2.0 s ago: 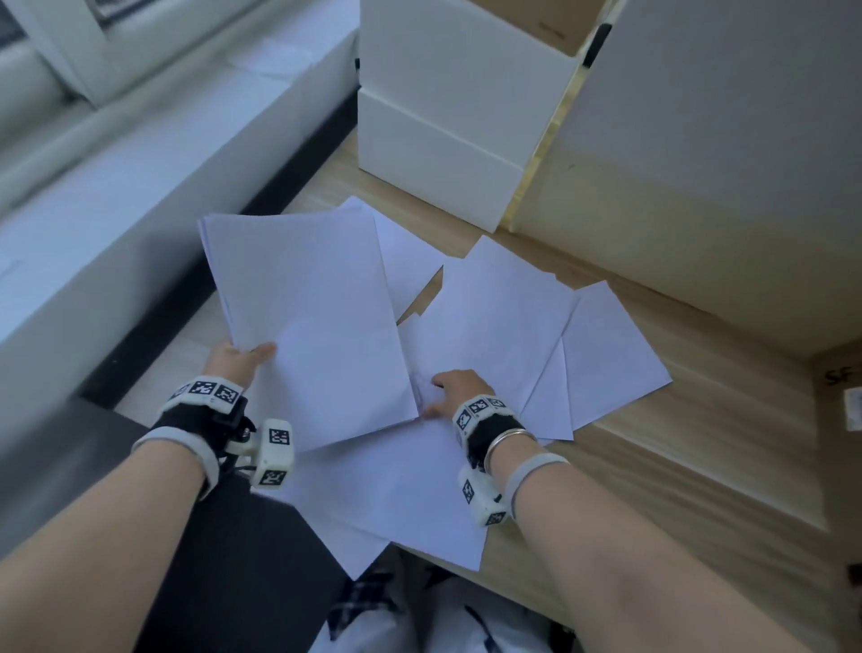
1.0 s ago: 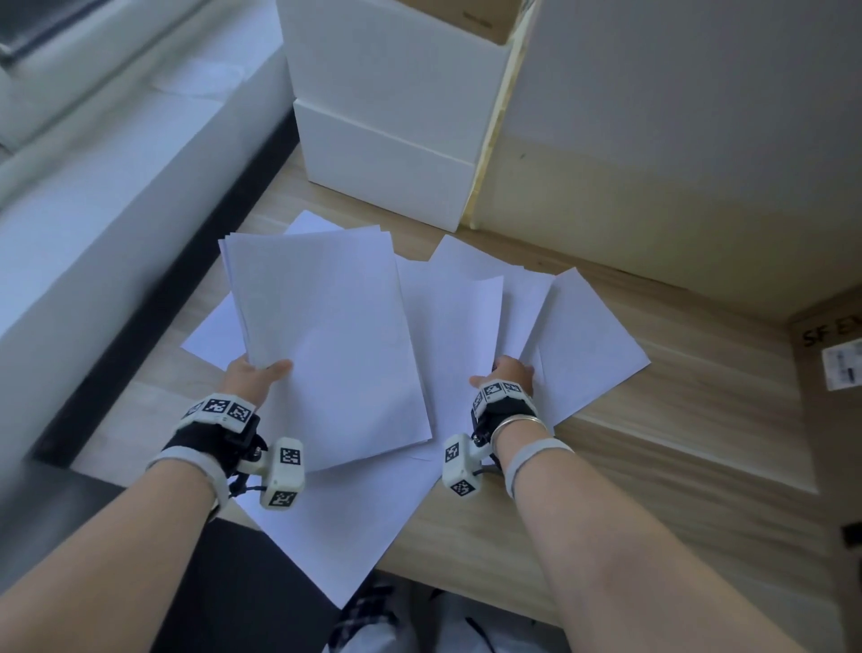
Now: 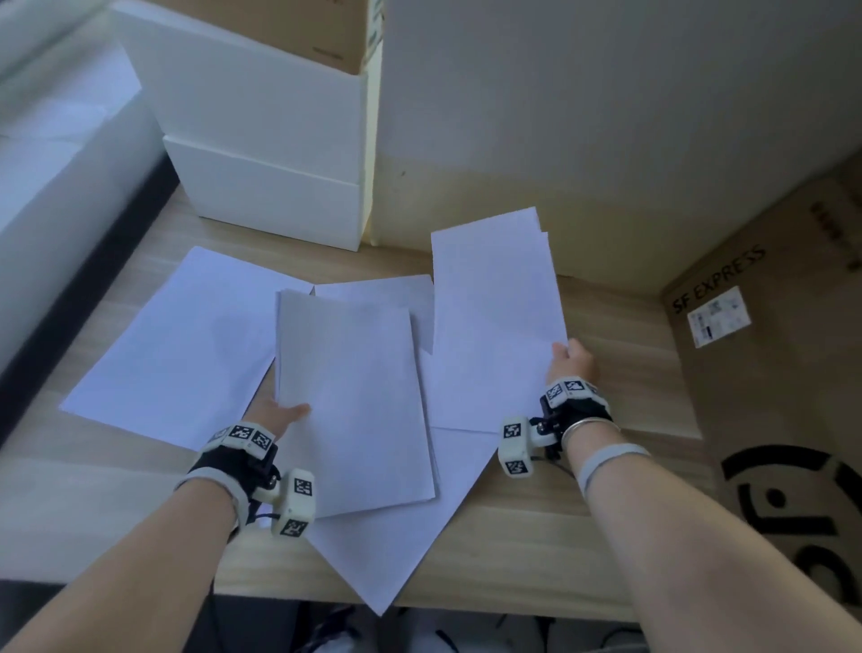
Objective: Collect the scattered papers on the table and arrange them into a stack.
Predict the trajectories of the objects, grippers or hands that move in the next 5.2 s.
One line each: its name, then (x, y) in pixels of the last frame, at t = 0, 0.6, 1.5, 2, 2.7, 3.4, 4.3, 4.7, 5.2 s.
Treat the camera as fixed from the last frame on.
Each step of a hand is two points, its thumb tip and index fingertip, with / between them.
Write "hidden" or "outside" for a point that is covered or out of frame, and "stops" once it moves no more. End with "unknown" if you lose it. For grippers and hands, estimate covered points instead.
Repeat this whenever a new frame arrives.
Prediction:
stack of white papers: (354, 401) (331, 405) (357, 399) (356, 398) (356, 393) (350, 376) (353, 382) (326, 387) (361, 382)
white paper sheet: (496, 323) (429, 356) hidden hidden hidden hidden hidden hidden hidden
white paper sheet: (391, 532) (391, 532) (391, 532) (397, 530) (427, 502) (444, 409) (515, 380) (450, 406) hidden
white paper sheet: (391, 296) (391, 296) (391, 296) (391, 296) (391, 296) (391, 296) (484, 207) (381, 261) hidden
left hand: (308, 408)/(281, 388) (310, 409)/(288, 373) (312, 401)/(293, 367) (312, 402)/(295, 376) (312, 398)/(291, 361) (306, 384)/(292, 378) (305, 390)/(284, 372) (307, 385)/(289, 367) (308, 370)/(286, 360)
right hand: (562, 347)/(551, 358) (494, 369)/(490, 370) (482, 414)/(520, 403) (464, 434)/(496, 421) (490, 424)/(505, 413) (451, 365)/(465, 341) (565, 329)/(575, 327) (490, 345)/(495, 344) (455, 319)/(451, 324)

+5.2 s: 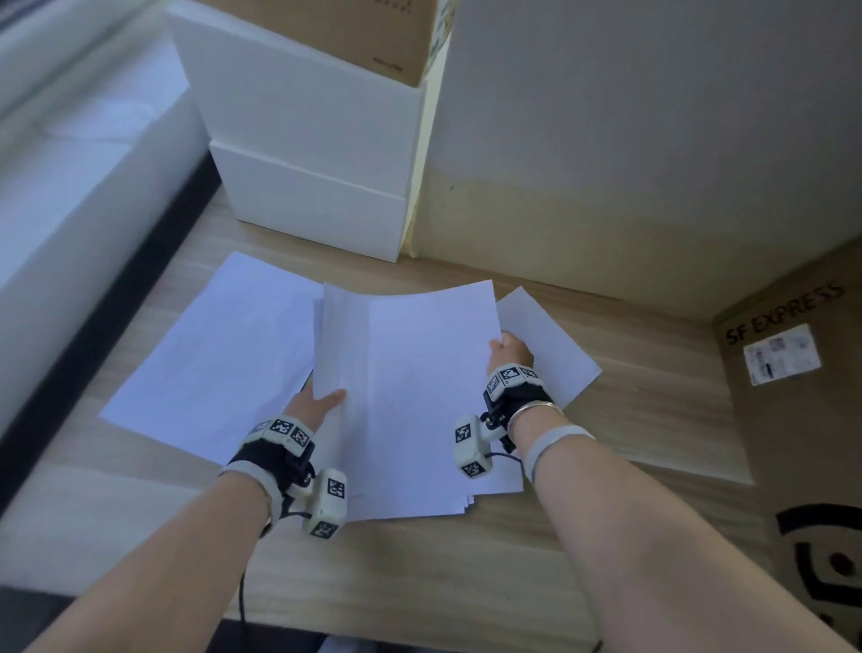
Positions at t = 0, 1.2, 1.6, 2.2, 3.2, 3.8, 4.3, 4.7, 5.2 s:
stack of white papers: (397, 404) (235, 404) (221, 424) (318, 408) (357, 392) (402, 385) (407, 388) (414, 392) (423, 396)
white paper sheet: (222, 357) (303, 306) (309, 320) (428, 367) (462, 357) (503, 367) (537, 376) (588, 360) (492, 397)
white paper sheet: (552, 347) (552, 347) (552, 347) (552, 347) (552, 347) (552, 347) (648, 354) (712, 307) hidden
left hand: (344, 390)/(321, 375) (172, 431)/(159, 429) (160, 450)/(142, 458) (265, 424)/(245, 428) (316, 392)/(299, 388) (362, 382)/(350, 375) (371, 380)/(356, 374) (376, 381)/(358, 375) (390, 385)/(373, 380)
right hand: (498, 344)/(492, 347) (322, 369)/(311, 363) (336, 383)/(321, 377) (468, 399)/(461, 408) (464, 399)/(503, 364) unknown

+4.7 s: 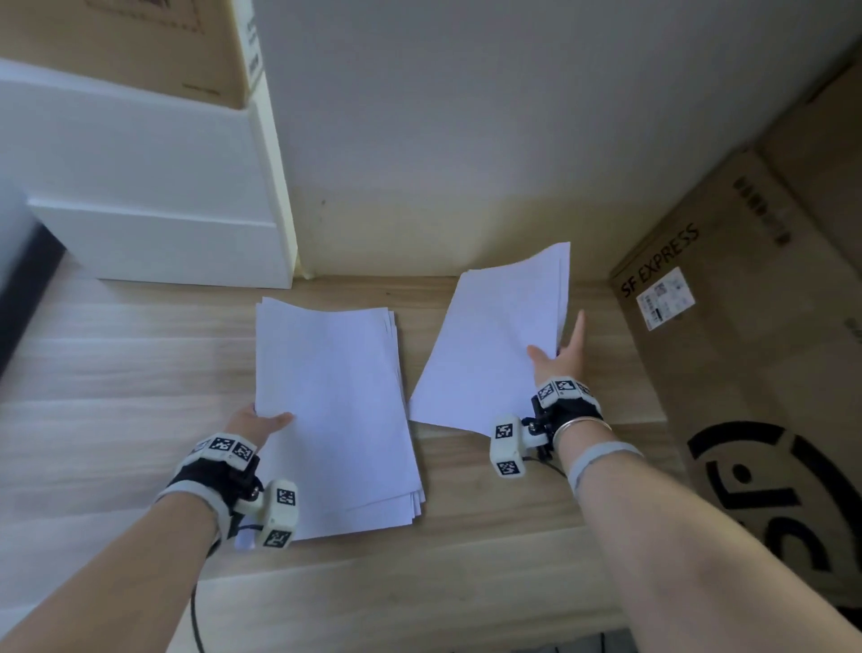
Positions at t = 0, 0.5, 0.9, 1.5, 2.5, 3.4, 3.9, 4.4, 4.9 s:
stack of white papers: (335, 417) (344, 420) (361, 413) (387, 283) (377, 317) (412, 275) (402, 325) (395, 312) (378, 297)
white paper sheet: (492, 347) (412, 404) hidden hidden hidden hidden hidden hidden hidden
left hand: (289, 418)/(271, 415) (305, 419)/(289, 417) (331, 413)/(308, 412) (347, 319)/(330, 311) (344, 323)/(338, 326) (344, 315)/(335, 313) (330, 333)/(312, 319) (334, 290)/(281, 218) (320, 283)/(315, 300)
right hand: (532, 350)/(580, 312) (460, 377)/(465, 366) (413, 390)/(431, 381) (446, 308)/(454, 295) (389, 257)/(382, 230) (490, 324)/(498, 303) (461, 359)/(473, 354) (459, 280)/(456, 295) (454, 255)/(455, 223)

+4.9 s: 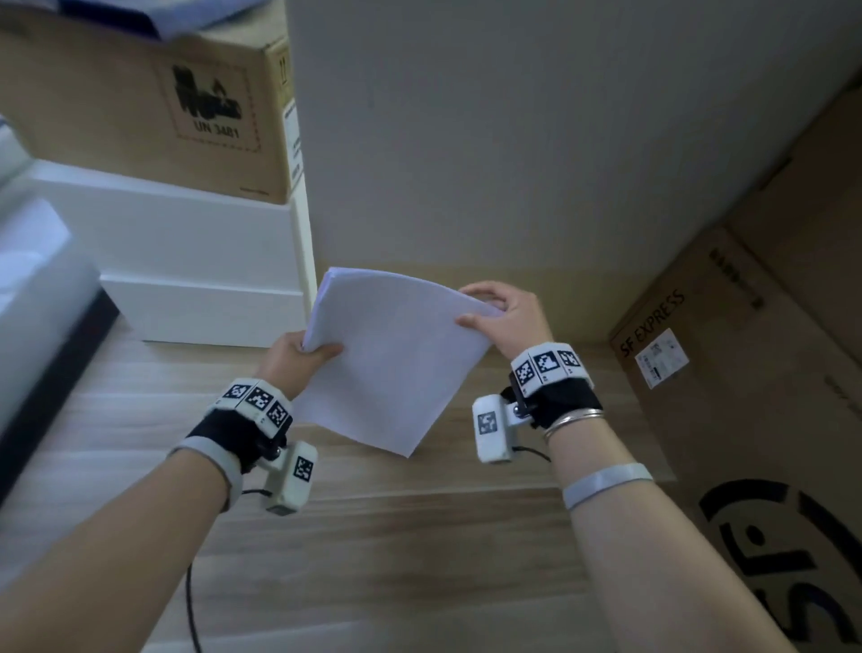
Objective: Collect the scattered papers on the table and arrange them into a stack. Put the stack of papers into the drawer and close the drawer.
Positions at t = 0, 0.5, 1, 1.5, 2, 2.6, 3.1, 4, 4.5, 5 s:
stack of white papers: (391, 355) (393, 381) (385, 381) (374, 430) (360, 551) outside outside outside outside outside
left hand: (340, 343)/(335, 358) (354, 400)/(346, 381) (350, 412)/(341, 399) (330, 456)/(319, 452) (317, 565)/(281, 610) outside outside outside outside outside
right hand: (456, 318)/(457, 292) (429, 387)/(440, 373) (408, 410)/(424, 402) (407, 439)/(425, 442) (404, 527)/(437, 513) outside outside outside outside outside

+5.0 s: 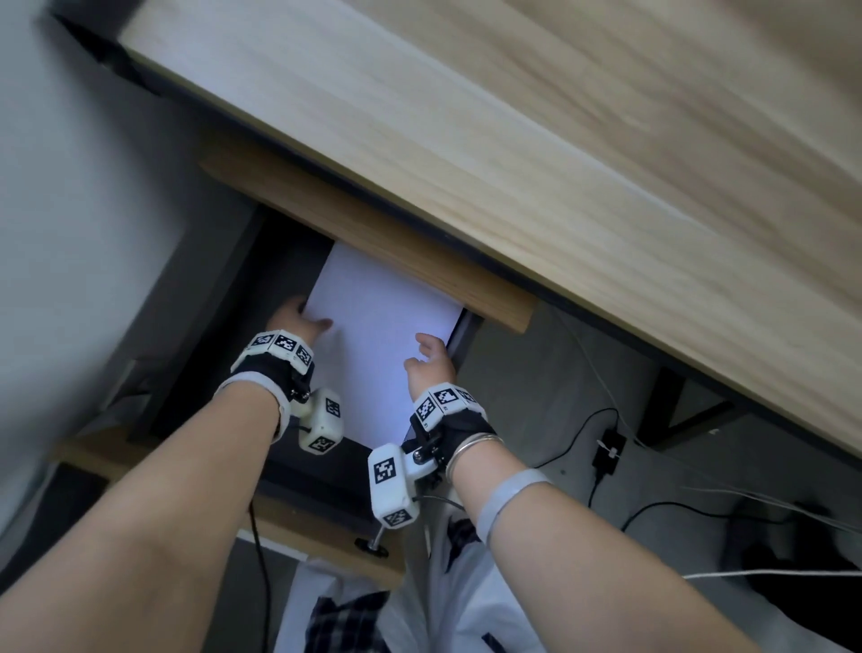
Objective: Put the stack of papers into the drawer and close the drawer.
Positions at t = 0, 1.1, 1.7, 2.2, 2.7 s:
wood-fronted drawer: (276, 444) (283, 426) (312, 376) (351, 293) (363, 254)
left hand: (330, 320)/(309, 305) (235, 528)/(206, 499) (275, 423)/(264, 441) (342, 301)/(333, 320) (370, 278)/(358, 266)
right hand: (413, 362)/(414, 335) (612, 213)/(615, 166) (604, 202)/(624, 150) (602, 199)/(626, 148) (598, 200)/(625, 147)

